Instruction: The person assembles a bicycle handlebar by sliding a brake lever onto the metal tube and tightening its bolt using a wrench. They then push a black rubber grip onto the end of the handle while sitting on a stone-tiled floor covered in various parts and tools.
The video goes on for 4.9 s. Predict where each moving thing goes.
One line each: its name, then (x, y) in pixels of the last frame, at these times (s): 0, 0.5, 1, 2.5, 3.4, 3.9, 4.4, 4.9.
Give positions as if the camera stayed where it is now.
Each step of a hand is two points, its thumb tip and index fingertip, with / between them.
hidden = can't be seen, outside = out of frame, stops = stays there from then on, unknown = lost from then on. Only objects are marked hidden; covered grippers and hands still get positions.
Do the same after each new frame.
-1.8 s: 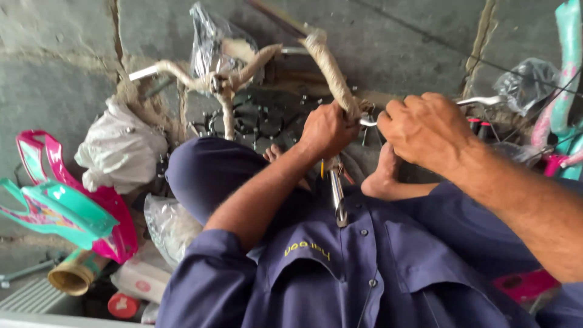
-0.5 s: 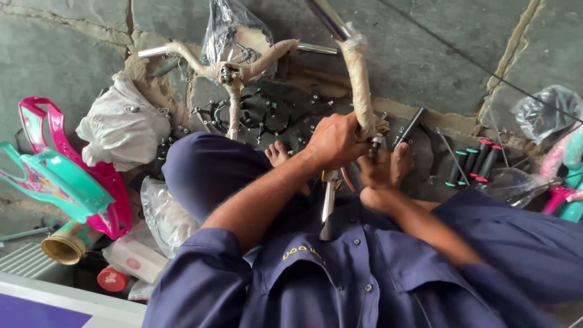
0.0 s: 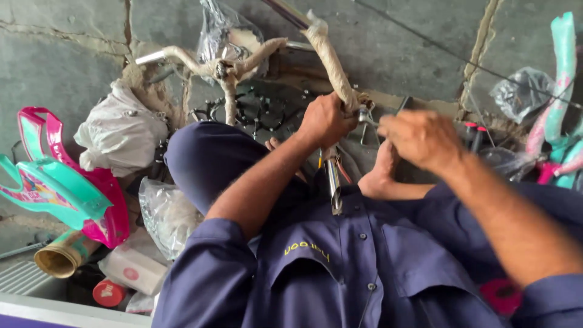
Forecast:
paper-wrapped chrome handlebar: (350, 108) (348, 117) (339, 105) (299, 15) (258, 18) (292, 52) (299, 48) (290, 51)
silver wrench: (401, 130) (424, 132) (394, 150) (357, 119) stops
black brake lever: hidden hidden hidden hidden (412, 64) (551, 4) (558, 26) (454, 66)
left hand: (359, 117)/(351, 101) (353, 131)/(350, 114) (351, 121)/(345, 94) (238, 25)/(240, 28) (320, 35)/(304, 28) (386, 94)/(360, 86) (401, 107)/(380, 90) (375, 113)/(364, 94)
right hand: (384, 134)/(387, 130) (376, 138)/(397, 137) (370, 154)/(385, 149) (300, 147)/(288, 140) (419, 43)/(371, 56) outside/(468, 11) outside/(476, 34) (404, 80)/(401, 63)

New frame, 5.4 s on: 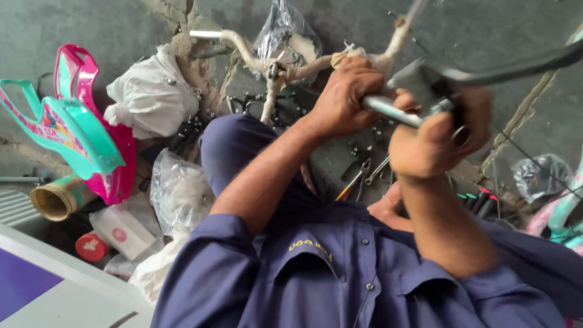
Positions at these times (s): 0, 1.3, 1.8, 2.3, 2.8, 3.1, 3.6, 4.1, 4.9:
paper-wrapped chrome handlebar: (355, 64) (382, 120) (396, 103) (383, 72) (343, 75) (332, 70) (374, 104) (372, 100) (381, 101)
black brake lever: (446, 82) (324, 175) (333, 158) (307, 128) (282, 98) (269, 108) (322, 122) (359, 132) (370, 145)
black rubber grip with teal rings: hidden hidden hidden hidden hidden (518, 154) outside (525, 217) (532, 232)
left hand: (381, 109)/(372, 99) (381, 182)/(351, 153) (383, 155)/(362, 140) (414, 137)/(403, 122) (394, 111)/(377, 101) (372, 110)/(358, 97) (431, 165)/(447, 148) (446, 174)/(460, 157) (453, 196)/(472, 176)
right hand: (442, 115)/(437, 83) (483, 236)/(498, 228) (444, 199)/(447, 197) (435, 159)/(440, 152) (442, 140)/(455, 129) (503, 143)/(532, 129) outside (494, 223)/(531, 192) (500, 244)/(521, 223)

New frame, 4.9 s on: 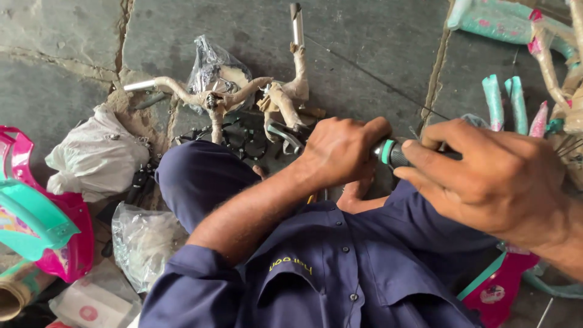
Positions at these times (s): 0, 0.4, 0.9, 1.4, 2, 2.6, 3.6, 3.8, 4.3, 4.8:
paper-wrapped chrome handlebar: (284, 94) (272, 99) (260, 112) (272, 96) (262, 82) (328, 124) (288, 148) (297, 149) (296, 152) (275, 143)
black brake lever: (288, 137) (286, 151) (288, 163) (270, 119) (245, 91) (384, 81) (247, 88) (277, 70) (274, 77) (290, 98)
black rubber grip with teal rings: (424, 157) (395, 155) (374, 147) (367, 114) (348, 65) outside outside outside outside (350, 79)
left hand: (373, 161)/(381, 138) (385, 176)/(391, 128) (377, 164)/(375, 136) (366, 121)/(343, 110) (360, 84)/(334, 69) (404, 160)/(403, 112) (275, 97)/(284, 29) (320, 83)/(262, 22) (317, 97)/(304, 19) (315, 127)/(320, 91)
right hand: (405, 178)/(413, 151) (350, 198)/(376, 109) (337, 189)/(347, 84) (532, 47)/(405, 13) (428, 32)/(391, 18) (314, 112)/(307, 100) (277, 171)/(282, 166) (277, 153)/(274, 137) (274, 158)/(286, 161) (396, 48)/(364, 33)

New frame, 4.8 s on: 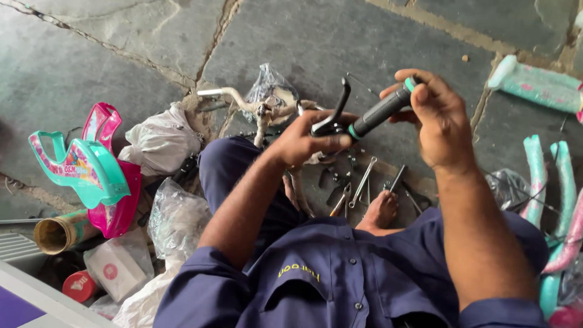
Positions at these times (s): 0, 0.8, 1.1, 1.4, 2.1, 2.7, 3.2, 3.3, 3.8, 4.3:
paper-wrapped chrome handlebar: (312, 150) (311, 175) (334, 191) (334, 197) (331, 201) (327, 207) (335, 136) (325, 131) (300, 119) (287, 115)
black brake lever: (332, 118) (347, 137) (361, 159) (378, 222) (371, 244) (369, 234) (331, 107) (327, 98) (313, 109) (327, 117)
black rubber grip with teal rings: (383, 110) (391, 144) (405, 171) (420, 240) (403, 254) (406, 260) (375, 113) (374, 99) (372, 87) (376, 87)
left hand: (347, 143)/(358, 119) (350, 154)/(347, 141) (355, 204)/(349, 183) (362, 249)/(364, 225) (357, 264)/(346, 245) (357, 266)/(356, 242) (358, 144)/(341, 124) (354, 137)/(336, 114) (335, 131)/(323, 112) (333, 132)/(319, 112)
right hand: (422, 90)/(400, 78) (425, 126)/(416, 122) (430, 161)/(431, 160) (424, 257)/(424, 236) (402, 266)/(396, 251) (400, 271)/(400, 251) (374, 193)/(380, 193) (344, 208)/(351, 205) (340, 225)/(351, 211) (346, 223)/(355, 210)

